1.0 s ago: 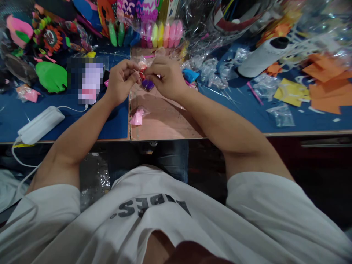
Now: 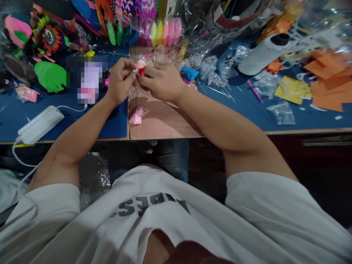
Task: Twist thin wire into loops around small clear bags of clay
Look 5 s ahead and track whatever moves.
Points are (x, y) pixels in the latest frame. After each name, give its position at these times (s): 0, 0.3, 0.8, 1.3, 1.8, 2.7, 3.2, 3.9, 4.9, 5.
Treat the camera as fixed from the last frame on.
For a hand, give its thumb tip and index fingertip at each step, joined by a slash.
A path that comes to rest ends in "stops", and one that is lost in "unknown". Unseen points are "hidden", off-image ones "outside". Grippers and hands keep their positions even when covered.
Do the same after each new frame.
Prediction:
left hand: (140, 73)/(134, 70) (143, 77)/(136, 76) (144, 79)/(139, 73) (144, 80)/(140, 75) (144, 78)/(137, 78) (141, 80)/(136, 80) (140, 81)/(138, 80) (143, 80)/(139, 79) (143, 75)/(138, 81) (143, 74)/(138, 80)
right hand: (140, 83)/(140, 85) (138, 89)/(143, 88) (139, 81)/(140, 80) (143, 79)/(141, 79) (141, 81)/(142, 83) (142, 81)/(139, 73) (145, 84)/(146, 81) (141, 83)/(152, 76) (140, 82)/(146, 73) (139, 82)/(143, 76)

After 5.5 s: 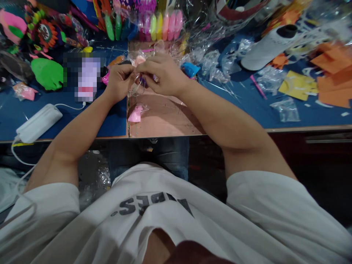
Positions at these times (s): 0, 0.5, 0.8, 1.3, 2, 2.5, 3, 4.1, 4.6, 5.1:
thin metal wire: (136, 79) (137, 82) (138, 83) (139, 85) (137, 76) (139, 71) stops
left hand: (143, 73)/(136, 83) (143, 78)/(139, 84) (146, 77)/(140, 84) (142, 82)/(139, 82) (131, 60)/(131, 67) (141, 78)/(136, 59) (142, 82)/(136, 64) (140, 65)/(132, 67) (140, 73)/(135, 76) (139, 71)/(132, 72)
right hand: (138, 81)/(137, 80) (137, 84)/(138, 81) (139, 79)/(143, 82) (138, 81)/(150, 84) (146, 66)/(151, 73) (144, 76)/(146, 78) (139, 78)/(146, 79) (137, 69)/(140, 78) (137, 69)/(149, 78) (143, 67)/(146, 72)

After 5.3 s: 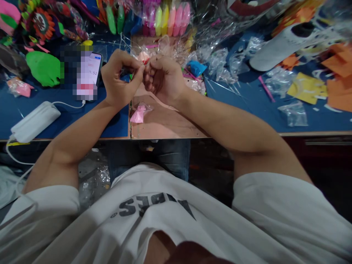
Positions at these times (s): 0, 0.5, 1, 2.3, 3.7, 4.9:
right hand: (147, 64)/(151, 68) (142, 67)/(147, 70) (141, 70)/(146, 71) (139, 82)/(144, 76) (140, 71)/(148, 76) (145, 67)/(150, 69)

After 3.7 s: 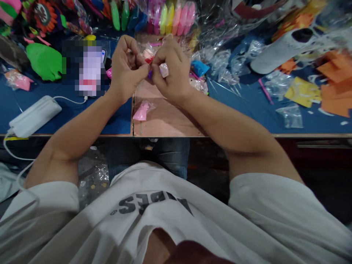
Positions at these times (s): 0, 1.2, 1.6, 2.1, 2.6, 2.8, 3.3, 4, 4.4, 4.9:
thin metal wire: (150, 67) (152, 66) (150, 68) (151, 68) (152, 66) (152, 66) (153, 64) (151, 71) (151, 76) (153, 81)
left hand: (151, 66)/(135, 55) (145, 70)/(147, 70) (154, 69)/(148, 70) (153, 71)/(145, 70) (148, 71)/(144, 75) (147, 70)/(143, 75) (151, 64)/(144, 74) (153, 60)/(146, 70) (159, 63)/(146, 74) (160, 75)/(150, 79)
right hand: (146, 68)/(153, 73) (150, 64)/(155, 67) (145, 70)/(148, 72) (143, 72)/(150, 77) (144, 73)/(145, 66) (144, 72)/(144, 66) (152, 64)/(143, 66) (156, 62)/(155, 70) (150, 74)/(148, 75) (154, 78)/(153, 73)

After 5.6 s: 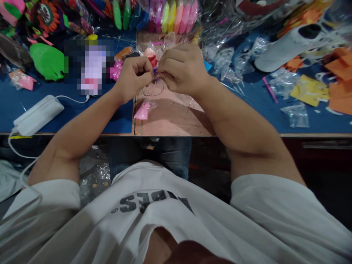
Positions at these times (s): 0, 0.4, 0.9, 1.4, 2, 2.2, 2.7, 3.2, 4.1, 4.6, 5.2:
left hand: (157, 75)/(147, 80) (152, 74)/(149, 70) (160, 74)/(150, 76) (154, 91)/(145, 81) (147, 79)/(145, 79) (147, 80)/(145, 79) (153, 74)/(145, 78) (154, 76)/(144, 83) (153, 85)/(145, 83) (148, 81)/(143, 81) (152, 77)/(145, 78)
right hand: (152, 76)/(154, 79) (157, 67)/(154, 73) (151, 75)/(152, 78) (148, 87)/(150, 85) (147, 82)/(150, 81) (147, 82)/(152, 79) (149, 76)/(152, 81) (147, 79)/(150, 84) (150, 77)/(150, 81) (150, 84)/(156, 82) (146, 86)/(155, 80)

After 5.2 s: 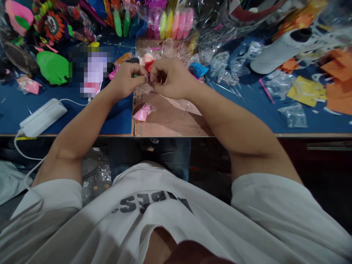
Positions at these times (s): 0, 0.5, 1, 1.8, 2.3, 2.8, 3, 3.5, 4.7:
thin metal wire: (147, 87) (145, 82) (150, 75) (149, 75) (148, 77) (147, 78) (148, 77) (149, 77) (148, 80)
left hand: (151, 80)/(144, 81) (149, 73)/(143, 77) (148, 75)/(147, 75) (146, 74)/(146, 74) (149, 76)/(149, 72) (152, 76)/(144, 77) (147, 77)/(146, 79) (148, 78)/(146, 79) (150, 69)/(143, 76)
right hand: (145, 89)/(154, 83) (146, 82)/(152, 83) (152, 73)/(153, 75) (150, 70)/(151, 74) (148, 73)/(151, 76) (145, 77)/(147, 78) (146, 76)/(147, 76) (148, 71)/(150, 75) (145, 75)/(144, 79)

